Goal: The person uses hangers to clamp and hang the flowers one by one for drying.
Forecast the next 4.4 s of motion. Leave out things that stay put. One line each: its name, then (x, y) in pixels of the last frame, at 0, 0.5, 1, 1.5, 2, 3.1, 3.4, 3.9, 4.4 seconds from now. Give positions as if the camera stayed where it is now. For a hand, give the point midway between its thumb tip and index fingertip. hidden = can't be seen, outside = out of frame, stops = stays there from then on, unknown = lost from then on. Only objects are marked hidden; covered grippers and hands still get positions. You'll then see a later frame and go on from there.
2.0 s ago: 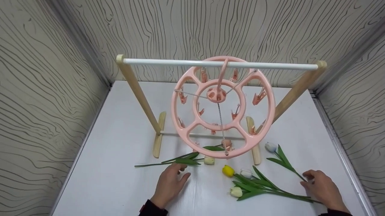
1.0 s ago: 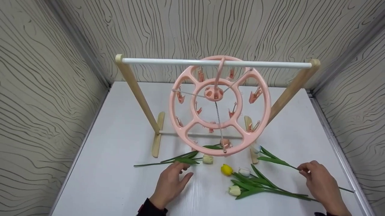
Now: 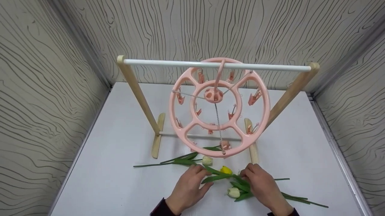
pale blue tulip: (236, 176) (222, 176) (219, 177) (214, 175) (217, 178) (222, 176) stops
left hand: (217, 184) (223, 182) (222, 183) (218, 182) (222, 184) (234, 179) (234, 180) (234, 178) (230, 177)
right hand: (246, 183) (232, 182) (227, 183) (236, 186) (247, 174) (242, 171) (245, 166) (247, 167) (270, 147)

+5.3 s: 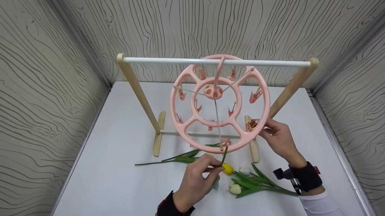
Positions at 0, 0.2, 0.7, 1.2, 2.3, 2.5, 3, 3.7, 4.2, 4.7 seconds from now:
pink round clip hanger: (218, 104) (219, 104) (218, 104) (217, 105) (219, 107) (218, 107) (218, 108) (225, 108) (219, 107) (217, 106)
pale blue tulip: (220, 170) (220, 170) (220, 170) (217, 169) (214, 164) (213, 165) (212, 163) (211, 163) (210, 161) (207, 159)
left hand: (227, 172) (228, 174) (228, 173) (226, 171) (219, 164) (220, 164) (219, 164) (219, 162) (215, 160) (212, 157)
right hand: (258, 130) (256, 130) (254, 132) (254, 139) (236, 152) (233, 154) (227, 156) (220, 159) (219, 158) (231, 158)

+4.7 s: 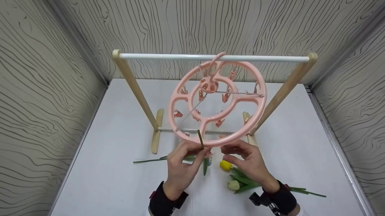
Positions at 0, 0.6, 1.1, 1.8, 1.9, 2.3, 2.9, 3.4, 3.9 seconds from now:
pale blue tulip: (205, 156) (203, 151) (205, 151) (204, 149) (204, 149) (206, 148) (209, 150) (210, 151) (225, 153)
right hand: (229, 155) (250, 160) (246, 162) (215, 148) (211, 147) (204, 148) (210, 153) (214, 152) (229, 146)

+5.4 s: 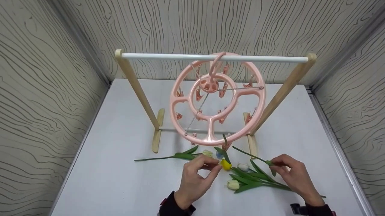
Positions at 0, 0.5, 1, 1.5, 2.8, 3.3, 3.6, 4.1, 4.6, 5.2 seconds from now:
pink rose: (263, 161) (250, 166) (237, 171) (233, 171) (230, 170) (230, 170) (230, 169) (227, 168) (219, 164) (215, 162)
left hand: (225, 170) (234, 171) (232, 172) (227, 170) (225, 169) (226, 170) (226, 169) (223, 169) (216, 162) (213, 162)
right hand: (275, 170) (261, 174) (247, 180) (260, 159) (264, 116) (263, 114) (263, 117) (261, 127) (253, 137) (246, 146)

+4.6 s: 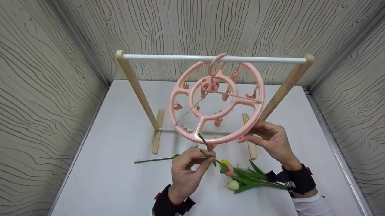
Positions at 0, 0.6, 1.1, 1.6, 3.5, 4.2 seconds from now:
pink rose: (220, 163) (216, 161) (213, 160) (211, 159) hidden (213, 146)
right hand: (253, 137) (246, 146) (238, 152) (230, 155) (223, 155) (233, 152)

